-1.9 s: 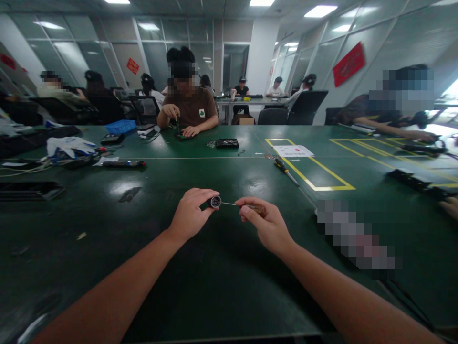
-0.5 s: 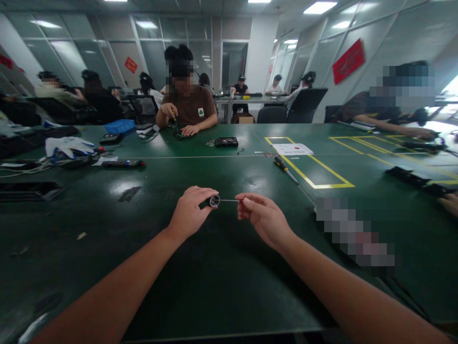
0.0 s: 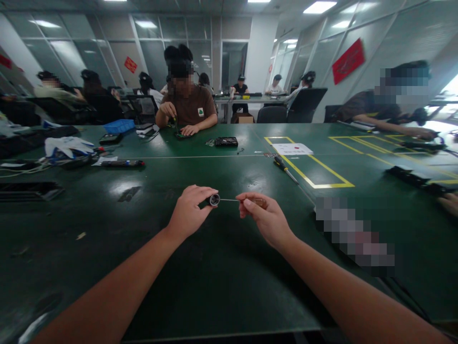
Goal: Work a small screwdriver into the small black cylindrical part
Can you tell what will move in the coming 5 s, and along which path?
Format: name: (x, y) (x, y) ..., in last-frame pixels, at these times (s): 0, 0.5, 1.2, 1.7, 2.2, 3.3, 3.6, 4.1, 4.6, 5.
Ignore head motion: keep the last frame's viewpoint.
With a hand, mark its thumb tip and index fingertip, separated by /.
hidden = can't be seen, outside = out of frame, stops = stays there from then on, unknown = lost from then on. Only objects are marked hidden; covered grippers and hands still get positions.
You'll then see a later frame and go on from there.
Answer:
small amber-handled screwdriver: (244, 201) (243, 201) (244, 200) (245, 201) (240, 207) (240, 207) (241, 206) (239, 210) (241, 199) (243, 202)
right hand: (243, 201)/(237, 198) (243, 200)/(238, 198) (244, 199)/(239, 197) (243, 202)/(237, 199) (237, 210)/(230, 205) (236, 208)/(237, 209) (235, 208)/(236, 209) (235, 210)/(229, 209) (242, 205)/(241, 201) (242, 204)/(235, 200)

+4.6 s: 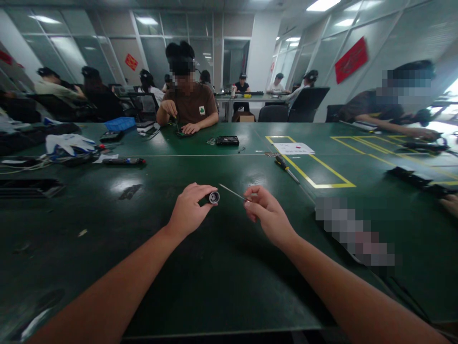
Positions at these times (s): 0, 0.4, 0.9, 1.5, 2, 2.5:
black cylindrical part with silver rim: (211, 198) (211, 198) (215, 201) (212, 202) (213, 204) (225, 216)
small amber-handled screwdriver: (243, 198) (245, 201) (242, 205) (239, 208) (256, 196) (257, 196)
left hand: (216, 201)/(218, 191) (216, 202)/(217, 189) (220, 204)/(223, 194) (214, 204)/(221, 195) (214, 208)/(221, 199) (225, 219)/(234, 210)
right hand: (244, 204)/(243, 200) (244, 203)/(237, 199) (238, 209)/(232, 204) (235, 209)/(230, 205) (255, 191)/(250, 192) (257, 198)/(247, 196)

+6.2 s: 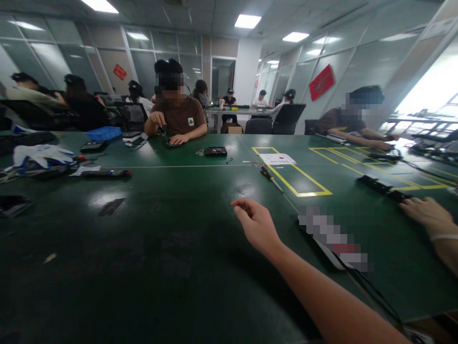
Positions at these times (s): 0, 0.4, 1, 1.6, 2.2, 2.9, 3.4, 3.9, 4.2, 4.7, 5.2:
small amber-handled screwdriver: (245, 207) (239, 216) (230, 217) (223, 223) (223, 225) (226, 220) (225, 221) stops
right hand: (238, 208)/(231, 206) (241, 196)/(234, 210) (232, 217)/(228, 216) (222, 226)/(219, 223) stops

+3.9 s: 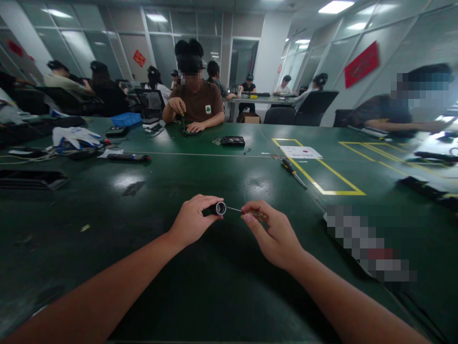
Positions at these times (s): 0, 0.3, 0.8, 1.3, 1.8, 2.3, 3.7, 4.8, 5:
right hand: (246, 216)/(242, 214) (249, 216)/(244, 214) (246, 219)/(242, 217) (247, 217)/(243, 216) (244, 219)/(241, 217) (244, 218)/(240, 215) (245, 221)/(241, 218) stops

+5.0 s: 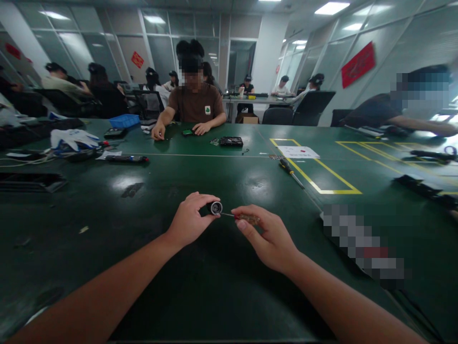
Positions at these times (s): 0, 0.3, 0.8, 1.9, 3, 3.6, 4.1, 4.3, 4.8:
right hand: (238, 222)/(231, 215) (244, 217)/(240, 212) (238, 224)/(232, 219) (238, 223)/(233, 220) (242, 222)/(238, 219) (241, 222)/(236, 220) (240, 224)/(235, 221) (241, 224)/(236, 220) (237, 228)/(231, 226)

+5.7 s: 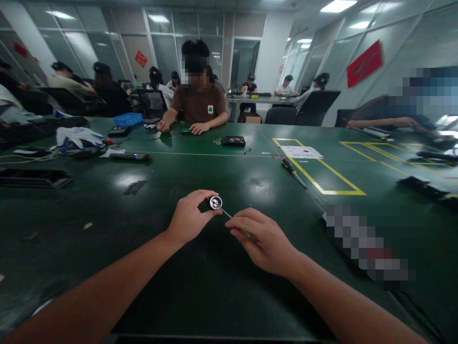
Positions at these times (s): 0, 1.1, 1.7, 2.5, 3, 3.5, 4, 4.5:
small amber-handled screwdriver: (237, 223) (245, 213) (245, 216) (241, 220) (242, 217) (247, 207) stops
right hand: (237, 232)/(226, 227) (241, 216)/(235, 216) (241, 220)/(235, 219) (237, 223)/(229, 221) (238, 221)/(231, 219) (246, 203)/(240, 204) (241, 212)/(236, 212) (242, 211)/(236, 209)

